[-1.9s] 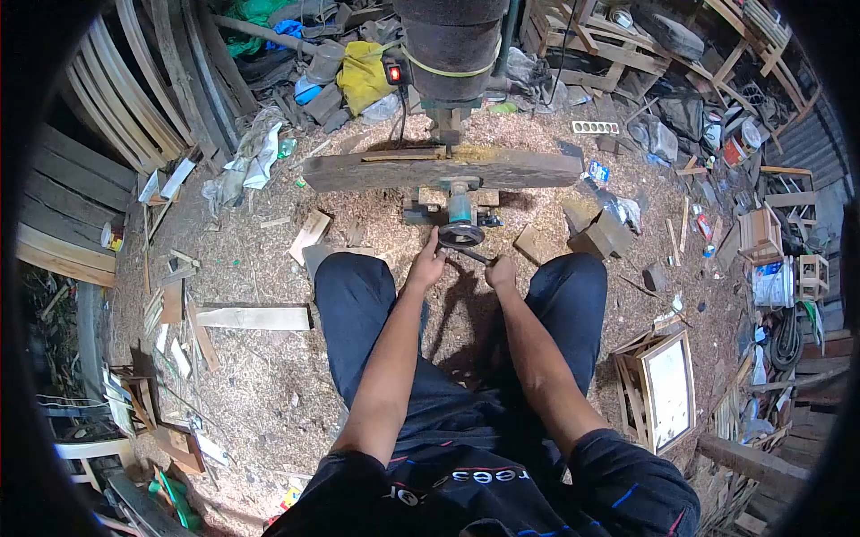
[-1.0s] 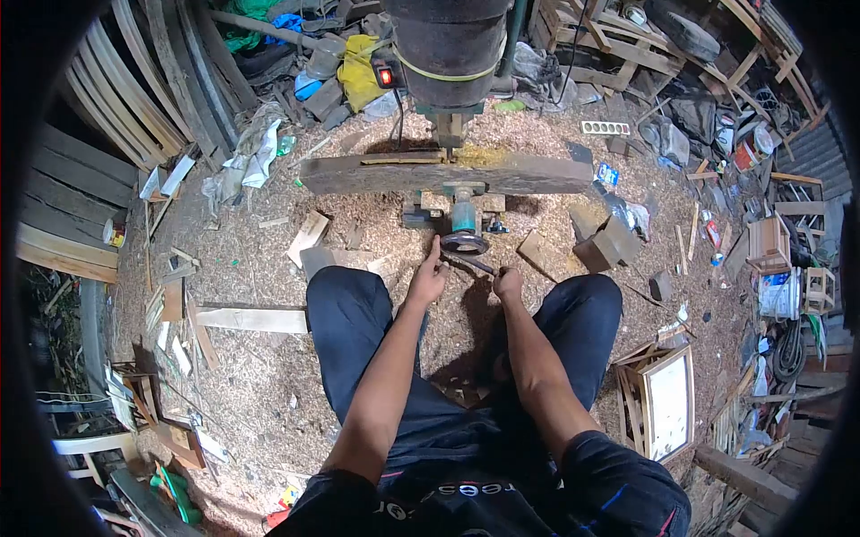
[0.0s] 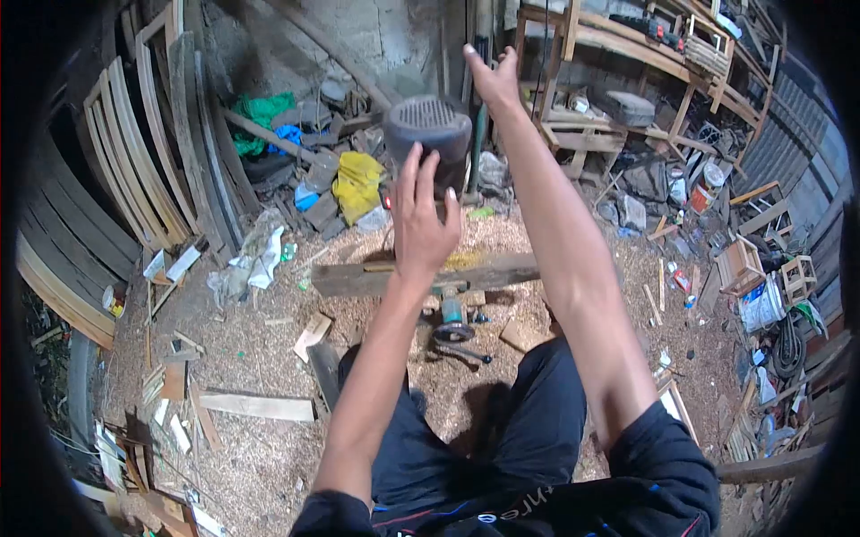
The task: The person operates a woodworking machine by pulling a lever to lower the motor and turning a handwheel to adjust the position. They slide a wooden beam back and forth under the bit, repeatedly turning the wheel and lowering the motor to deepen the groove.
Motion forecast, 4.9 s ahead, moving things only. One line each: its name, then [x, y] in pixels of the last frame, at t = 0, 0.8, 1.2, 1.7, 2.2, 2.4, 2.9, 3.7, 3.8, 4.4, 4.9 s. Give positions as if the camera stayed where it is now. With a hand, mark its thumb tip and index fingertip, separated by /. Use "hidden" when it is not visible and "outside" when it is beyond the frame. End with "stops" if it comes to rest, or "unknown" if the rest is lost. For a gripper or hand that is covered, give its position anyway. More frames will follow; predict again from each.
long feed lever with black grip: [481, 87] [494, 182] [485, 229] [483, 224] [490, 146] [481, 139] [479, 80] [473, 165] stops
dark grey motor head: [430, 141] [430, 161] [428, 179] [428, 174] [430, 165] [432, 160] [434, 145] [432, 182] stops
left hand: [445, 193]/[434, 153] [445, 233]/[434, 171] [412, 257]/[408, 237] [416, 264]/[416, 250] [415, 199]/[400, 174] [423, 159]/[401, 131] [427, 148]/[396, 123] [436, 347]/[426, 323] [438, 353]/[427, 327] stops
right hand: [466, 49]/[510, 47] [513, 142]/[498, 160] [513, 231]/[503, 242] [513, 238]/[504, 240] [487, 105]/[508, 84] [488, 76]/[506, 53] [469, 68]/[482, 74] [475, 370]/[485, 349] [473, 372]/[488, 353] [467, 378]/[488, 353] [463, 380]/[483, 357]

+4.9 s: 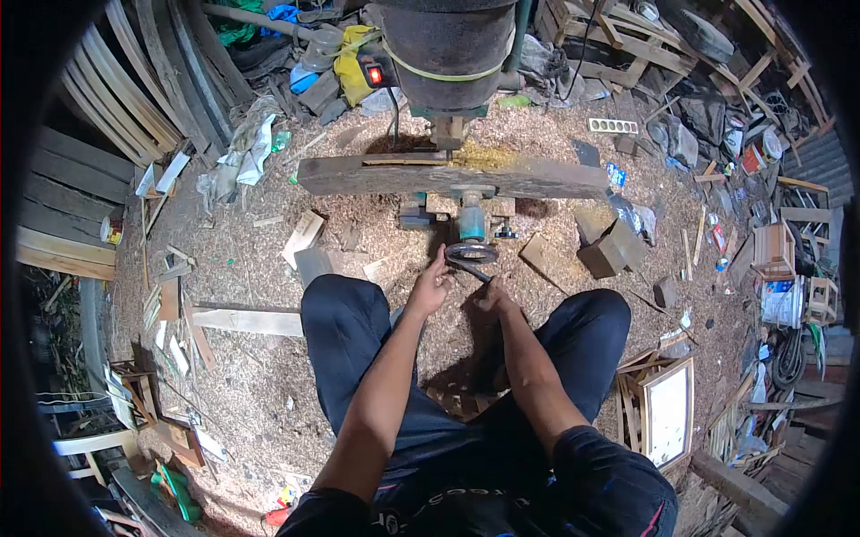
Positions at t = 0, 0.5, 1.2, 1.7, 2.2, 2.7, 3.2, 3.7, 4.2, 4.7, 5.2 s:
long feed lever with black grip: [520, 30] [520, 30] outside outside outside [594, 23] [585, 115] [618, 87] outside [524, 18] [524, 18]
dark grey motor head: [449, 46] [449, 46] outside outside outside [444, 0] [445, 4] [445, 2] outside outside [445, 20]
left hand: [449, 278]/[441, 242] [434, 233]/[429, 211] outside [471, 0]/outside [461, 29]/outside [461, 30]/outside [462, 40]/outside [472, 30]/outside [470, 2]/outside [453, 9]/outside [443, 239]/[438, 233]
right hand: [471, 299]/[497, 274] [512, 239]/[527, 216] unknown

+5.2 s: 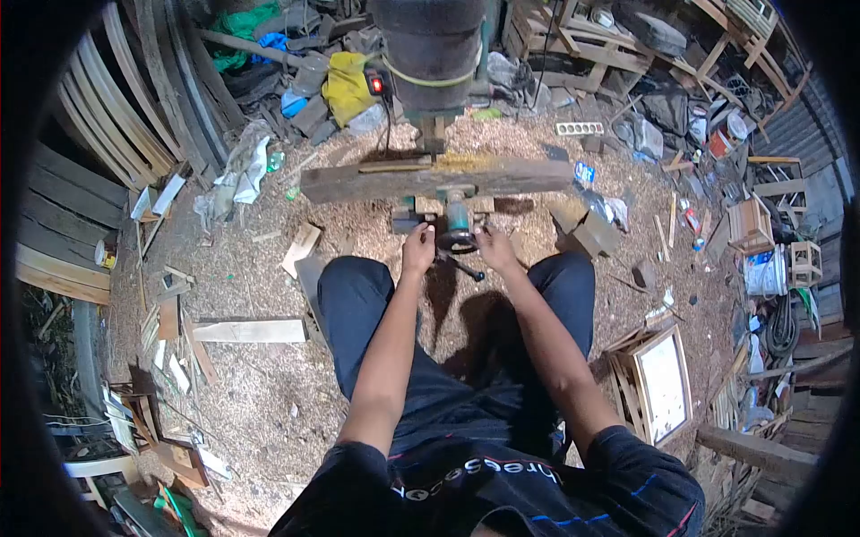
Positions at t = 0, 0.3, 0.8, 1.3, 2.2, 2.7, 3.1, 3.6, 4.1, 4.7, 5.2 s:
left hand: [433, 231]/[427, 228] [445, 241]/[439, 236] [430, 213]/[427, 213] [378, 89]/[371, 109] [433, 225]/[444, 235] [437, 228]/[444, 240] [434, 228]/[444, 240] [471, 223]/[459, 228] [412, 207]/[425, 213] [430, 226]/[450, 219] [445, 239]/[450, 227]
right hand: [476, 232]/[482, 233] [474, 239]/[479, 235] [465, 211]/[479, 200] [462, 164]/[466, 173] [467, 227]/[466, 237] [477, 226]/[469, 240] [483, 220]/[472, 235] [478, 239]/[468, 242] [492, 238]/[495, 244] [478, 250]/[486, 242] [478, 250]/[494, 242]

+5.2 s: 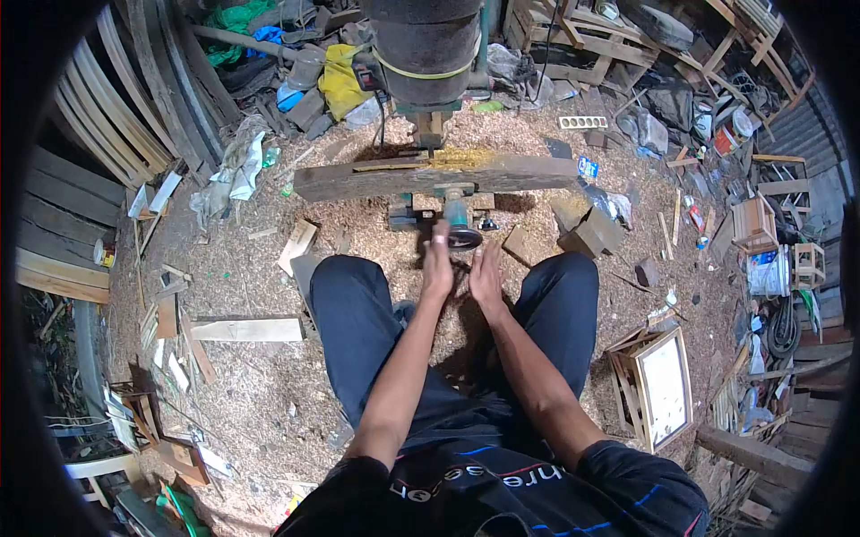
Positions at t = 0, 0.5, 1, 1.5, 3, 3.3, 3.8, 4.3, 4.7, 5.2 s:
long wooden beam: [437, 173] [437, 173] [436, 173] [420, 175] stops
black metal handwheel: [461, 239] [439, 239] stops
short lever with ball knob: [461, 264] [461, 264] [461, 264] [466, 269] [444, 262] [430, 265] [431, 268] [433, 264] stops
left hand: [442, 239]/[448, 226] [414, 200]/[391, 183] [390, 185]/[377, 155] [434, 268]/[430, 263] [414, 240]/[409, 233] [404, 243]/[407, 239] [403, 241]/[405, 239] [401, 239]/[407, 238] [385, 194]/[373, 170] [397, 192]/[385, 166]
right hand: [477, 250]/[494, 241] [478, 206]/[491, 182] [485, 178]/[488, 152] [473, 277]/[478, 272] [443, 268]/[447, 265] [426, 267]/[433, 263] [429, 270]/[438, 261] [441, 268]/[444, 265] [462, 183]/[463, 164] [466, 175]/[466, 152]

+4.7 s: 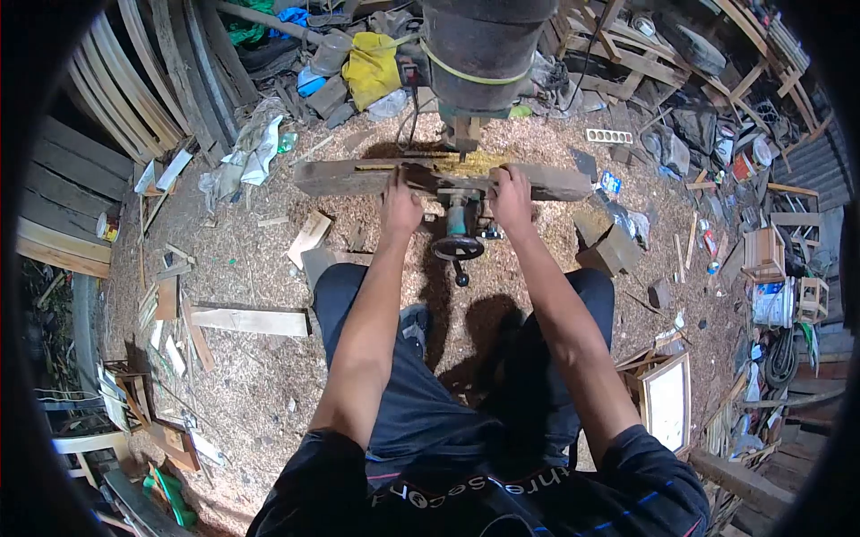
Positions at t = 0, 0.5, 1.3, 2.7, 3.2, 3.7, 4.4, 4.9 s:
long wooden beam: [445, 176] [446, 176] [462, 177] stops
short lever with ball knob: [458, 270] [458, 270] [458, 270] [458, 270] [458, 270] [441, 269] [421, 267] [424, 269]
left hand: [411, 195]/[400, 169] [424, 194]/[413, 166] [454, 202]/[439, 167] [448, 229]/[431, 215] [469, 282]/[426, 236] [436, 274]/[421, 237] [405, 273]/[396, 272] [426, 273]/[417, 276]
right hand: [493, 192]/[496, 172] [497, 183]/[500, 159] [523, 186]/[525, 160] [496, 215]/[498, 200] [489, 257]/[485, 240] [479, 257]/[479, 240] [484, 262]/[488, 238] [487, 257]/[493, 237]

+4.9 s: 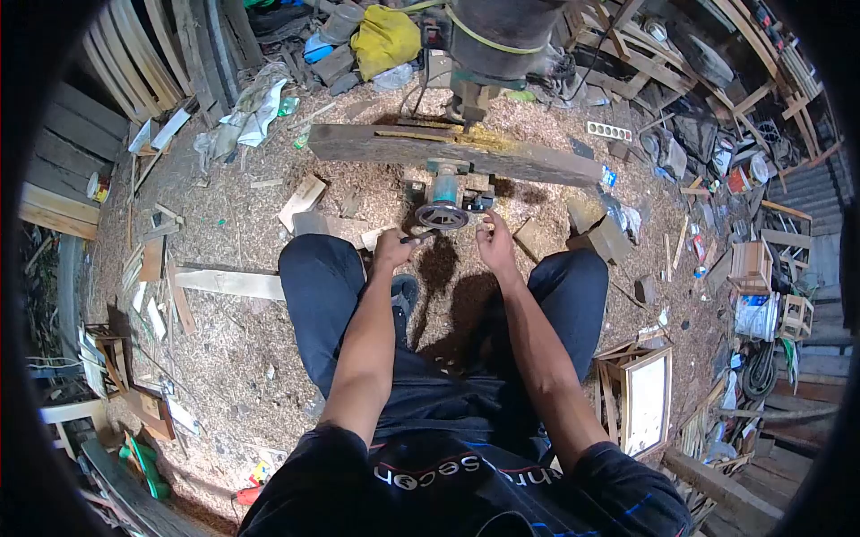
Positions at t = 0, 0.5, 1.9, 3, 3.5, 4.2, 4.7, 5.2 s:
short lever with ball knob: [417, 238] [475, 247] [472, 256] [433, 238] [411, 242] [401, 241] [406, 247] [407, 239]
left hand: [419, 241]/[410, 244] [465, 226]/[477, 251] [445, 257]/[443, 252] [427, 241]/[426, 240] [412, 242]/[404, 235] [386, 242]/[383, 248] [395, 243]/[390, 247] [396, 241]/[393, 243]
right hand: [482, 229]/[489, 210] [488, 253]/[490, 250] [480, 257]/[492, 263] [470, 219]/[442, 228] [451, 222]/[424, 228] [462, 247]/[458, 254] [460, 252]/[457, 258] [462, 249]/[460, 246]

